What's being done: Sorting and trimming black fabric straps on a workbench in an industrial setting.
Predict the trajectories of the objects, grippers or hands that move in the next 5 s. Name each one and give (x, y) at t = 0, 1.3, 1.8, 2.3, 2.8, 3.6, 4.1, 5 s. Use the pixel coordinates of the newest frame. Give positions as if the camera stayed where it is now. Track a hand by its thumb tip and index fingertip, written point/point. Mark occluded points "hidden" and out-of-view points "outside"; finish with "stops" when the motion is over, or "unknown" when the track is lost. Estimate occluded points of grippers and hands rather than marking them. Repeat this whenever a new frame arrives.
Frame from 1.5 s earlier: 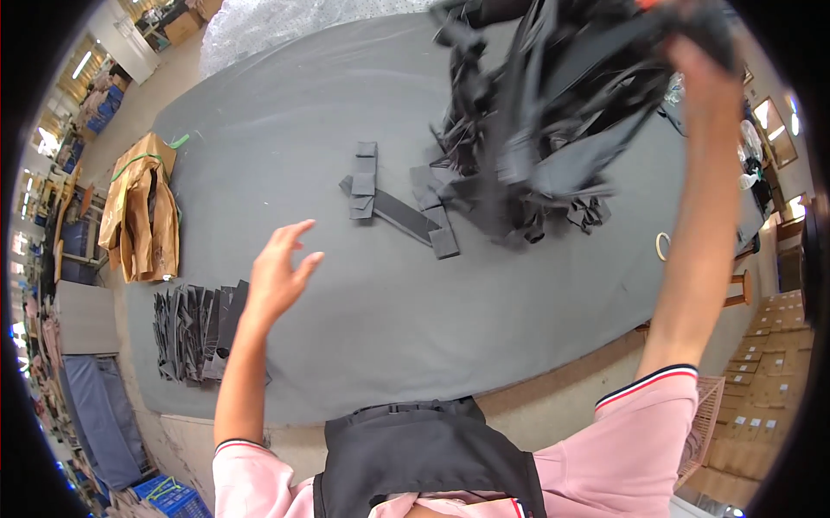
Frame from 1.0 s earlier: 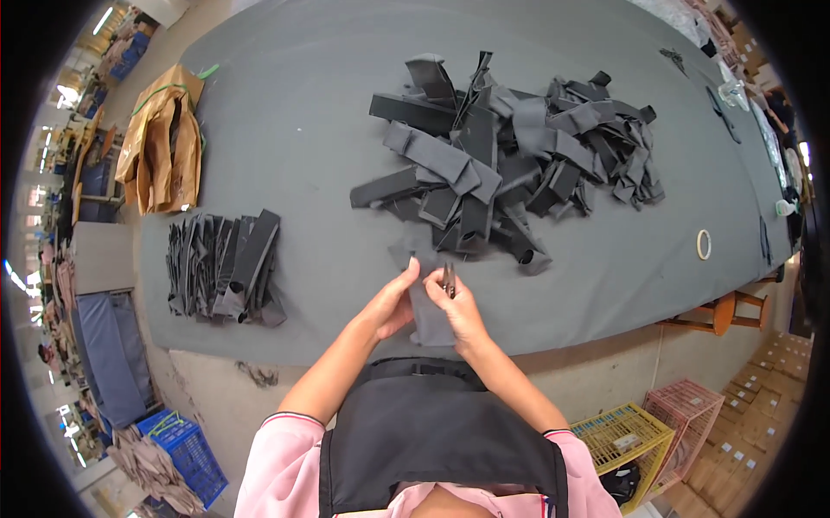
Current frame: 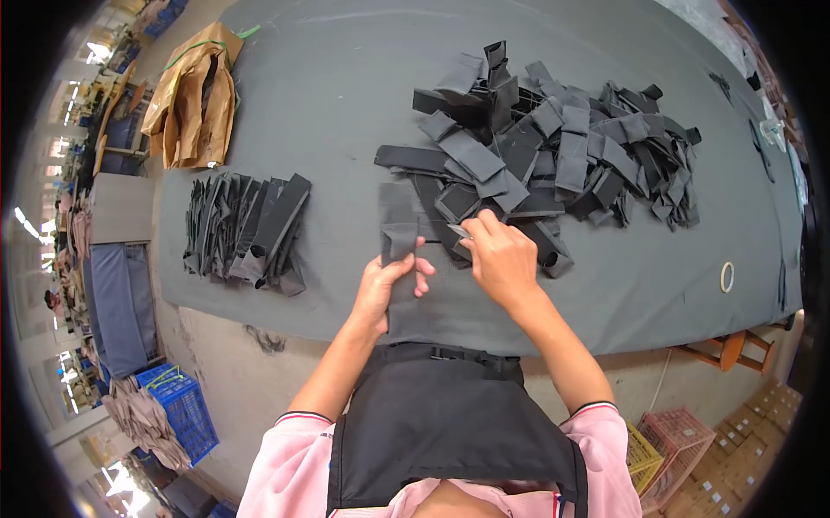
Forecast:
thread snips with orange cord: (462, 232) hidden (478, 225) (492, 200) (464, 208) (441, 263) (430, 290) (340, 286)
tangled heap of black fabric straps: (538, 153) (599, 107) (559, 169) stops
small bundle of black fabric straps: (401, 249) (440, 34) (404, 192) (369, 211) (361, 211) (321, 293) (394, 320) (315, 328)
left hand: (413, 255)/(421, 242) (481, 39)/(481, 25) (420, 185)/(418, 169) (395, 208)/(391, 200) (387, 208)/(379, 192) (362, 311)/(347, 277) (377, 303)/(391, 302) (341, 327)/(321, 319)
right hand: (467, 244)/(470, 233) (595, 51)/(601, 40) (469, 227)/(469, 208) (489, 211)/(498, 192) (472, 216)/(474, 208) (445, 293)/(450, 277) (404, 302)/(404, 288) (349, 294)/(344, 282)

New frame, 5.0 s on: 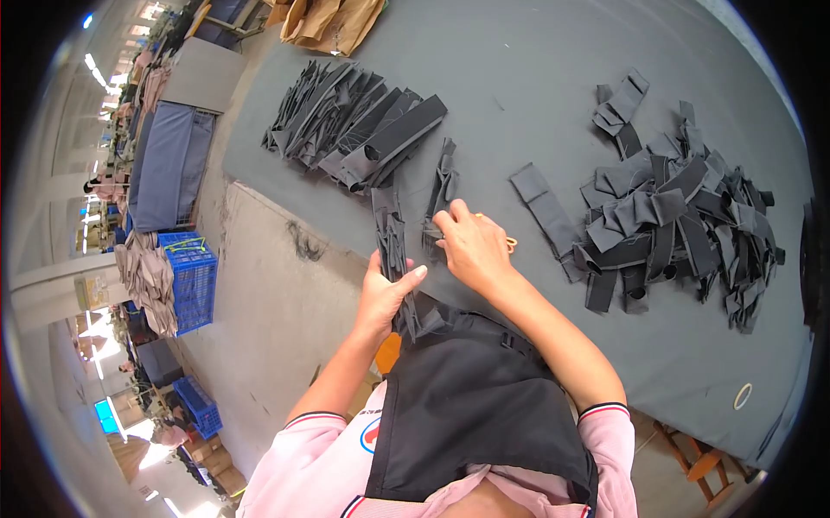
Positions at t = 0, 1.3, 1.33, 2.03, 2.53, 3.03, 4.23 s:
thread snips with orange cord: (440, 228) hidden hidden hidden (538, 276) hidden (548, 236)
tangled heap of black fabric straps: (674, 220) (674, 220) (674, 220) (746, 221) (698, 225) stops
small bundle of black fabric straps: (393, 259) (465, 239) (459, 235) (504, 154) (514, 237) (518, 245) (485, 220)
left hand: (424, 270)/(401, 252) (472, 235)/(476, 227) (466, 232)/(472, 224) (512, 153)/(531, 104) (519, 215)/(526, 227) (537, 248)/(526, 230) (504, 229)/(492, 208)
right hand: (444, 239)/(447, 225) (506, 262)/(520, 249) (516, 250)/(531, 233) unknown

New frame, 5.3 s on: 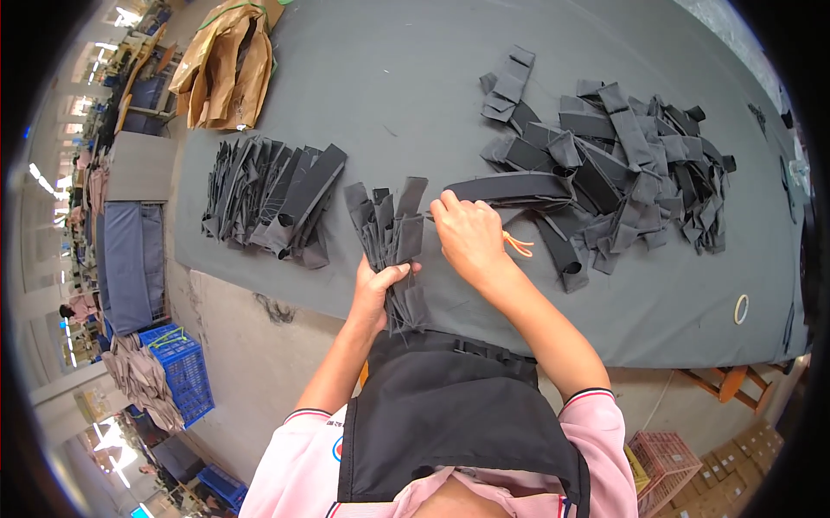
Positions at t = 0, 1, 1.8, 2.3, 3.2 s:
thread snips with orange cord: (434, 218) (512, 254) (512, 261) (515, 259) (514, 275)
small bundle of black fabric straps: (392, 253) (342, 207) (452, 233) (430, 208) (306, 232)
left hand: (403, 266)/(405, 247) (365, 226)/(358, 205) (459, 218)/(470, 224) (453, 218)/(432, 193) (307, 248)/(321, 220)
right hand: (452, 226)/(445, 217) (493, 253)/(504, 240) (491, 277)/(505, 278) (508, 273)/(524, 252) (504, 284)/(513, 264)

